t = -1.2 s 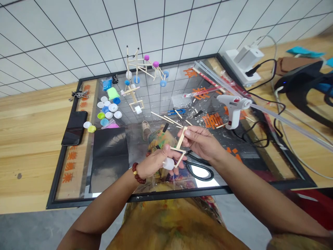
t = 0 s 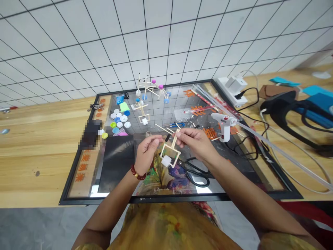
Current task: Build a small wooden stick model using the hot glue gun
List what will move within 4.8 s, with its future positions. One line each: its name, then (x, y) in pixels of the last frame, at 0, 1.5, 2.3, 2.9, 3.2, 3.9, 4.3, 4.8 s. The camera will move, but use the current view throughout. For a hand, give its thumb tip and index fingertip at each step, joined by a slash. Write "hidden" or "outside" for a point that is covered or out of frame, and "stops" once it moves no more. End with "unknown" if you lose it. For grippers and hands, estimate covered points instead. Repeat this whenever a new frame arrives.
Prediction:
wooden stick frame with white cap wheel: (172, 148) (168, 149) (167, 149) (172, 151) (173, 150) (163, 143) (167, 145) (164, 141)
left hand: (161, 141)/(163, 137) (168, 154)/(168, 139) (165, 152)/(165, 139) (177, 155)/(178, 156) (175, 152)/(178, 155) (153, 138)/(170, 147) (172, 157)/(163, 137) (163, 148)/(163, 137)
right hand: (175, 134)/(175, 138) (176, 145)/(176, 142) (178, 143)/(176, 143) (176, 140)/(178, 143) (176, 139)/(179, 142) (227, 135)/(236, 136) (216, 124)/(218, 123) (217, 123)/(218, 122)

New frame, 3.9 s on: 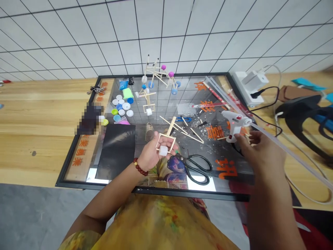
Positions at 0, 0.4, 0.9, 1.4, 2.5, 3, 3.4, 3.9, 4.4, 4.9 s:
wooden stick frame with white cap wheel: (168, 137) (172, 139) (169, 134) (166, 134) (168, 137) (159, 131) (159, 134) (162, 136) (160, 135) (172, 143)
white hot glue gun: (236, 123) (236, 122) (238, 119) (216, 145) (201, 147) (248, 133) (245, 128) (243, 124) stops
left hand: (157, 130)/(174, 142) (176, 152)/(168, 130) (168, 142)/(168, 130) (158, 132)/(173, 138) (161, 135)/(175, 141) (153, 134)/(159, 130) (153, 141)/(154, 132) (152, 136)/(156, 134) (150, 131)/(156, 134) (160, 138)/(166, 140)
right hand: (235, 135)/(244, 137) (226, 122)/(227, 122) (228, 122)/(228, 121) (206, 150)/(212, 155) (193, 152)/(200, 155) (232, 135)/(229, 135) unknown

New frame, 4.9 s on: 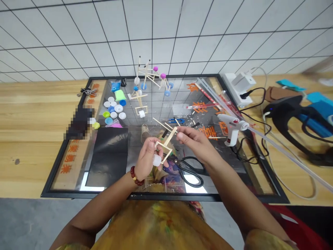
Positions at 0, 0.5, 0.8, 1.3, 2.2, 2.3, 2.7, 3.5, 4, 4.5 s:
wooden stick frame with white cap wheel: (165, 146) (166, 145) (168, 143) (169, 146) (167, 150) (168, 152) (169, 154) (159, 149) (156, 146) (159, 144)
left hand: (152, 141)/(159, 143) (156, 142)/(161, 143) (170, 156)/(159, 135) (162, 144)/(165, 142) (159, 142)/(161, 138) (156, 139)/(159, 137) (176, 139)/(174, 141) (160, 134)/(159, 137) (156, 131)/(153, 135) (156, 129)/(154, 134)
right hand: (178, 134)/(174, 132) (176, 134)/(176, 137) (183, 134)/(181, 134) (181, 134)/(178, 136) (178, 136)/(174, 138) (178, 136)/(174, 140) (177, 135)/(176, 144) (191, 123)/(190, 123) (174, 130)/(174, 131) (165, 145)/(165, 149)

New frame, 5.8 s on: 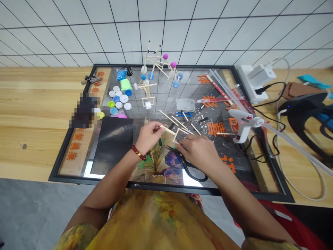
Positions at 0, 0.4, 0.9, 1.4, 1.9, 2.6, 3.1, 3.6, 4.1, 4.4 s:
wooden stick frame with white cap wheel: (176, 135) (175, 135) (173, 134) (173, 138) (173, 138) (175, 137) (174, 140) stops
short wooden stick with black tip: (185, 116) (185, 116) (185, 116) (185, 116) (185, 116) (185, 116) (185, 116) (185, 116) (187, 112) (173, 128)
left hand: (165, 130)/(164, 129) (158, 126)/(160, 123) (158, 125)/(160, 122) (157, 123)/(159, 120) (157, 124)/(160, 120) (156, 123)/(159, 121) (156, 123)/(159, 121) (157, 123)/(160, 121) (163, 125)/(164, 123) (168, 125)/(169, 122)
right hand: (177, 144)/(183, 148) (188, 141)/(187, 140) (184, 147)/(179, 144) (184, 137)/(185, 142) (191, 129)/(190, 129) (185, 138)/(188, 140) (185, 150)/(186, 149) (191, 121)/(191, 122) (187, 118)/(189, 124) (174, 133)/(175, 139)

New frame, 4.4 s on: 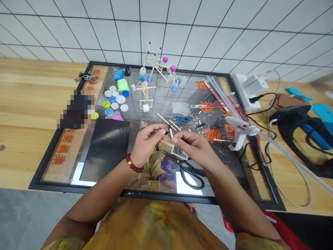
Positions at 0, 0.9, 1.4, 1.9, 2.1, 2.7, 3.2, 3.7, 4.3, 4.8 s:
short wooden stick with black tip: (171, 133) (170, 136) (170, 137) (170, 137) (169, 138) (171, 138) (170, 140) (170, 140) (171, 140) (173, 138)
left hand: (166, 131)/(167, 127) (170, 135)/(169, 130) (169, 134)/(168, 132) (167, 131)/(170, 131) (166, 131)/(170, 132) (168, 135)/(169, 134) (165, 137)/(171, 137) (167, 139)/(172, 138) (167, 139)/(173, 135) (169, 137)/(171, 138)
right hand: (172, 139)/(173, 145) (171, 142)/(175, 146) (170, 143)/(174, 147) (170, 144)/(174, 148) (169, 145)/(172, 147) (169, 145)/(170, 147) (169, 146)/(170, 150) (170, 146)/(169, 149) (172, 143)/(173, 150) (174, 142)/(169, 139)

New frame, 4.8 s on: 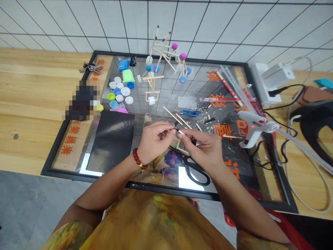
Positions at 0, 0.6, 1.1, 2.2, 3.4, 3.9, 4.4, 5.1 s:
left hand: (175, 132)/(178, 132) (174, 133)/(177, 136) (175, 132)/(177, 135) (172, 133)/(175, 136) (171, 135)/(173, 142) (163, 126)/(166, 132) (176, 132)/(176, 129) (170, 124)/(170, 129)
right hand: (180, 137)/(176, 134) (179, 139)/(174, 133) (179, 139)/(175, 133) (180, 136)/(175, 137) (180, 138)/(176, 141) (183, 134)/(178, 141) (178, 137)/(176, 138) (183, 131)/(177, 138)

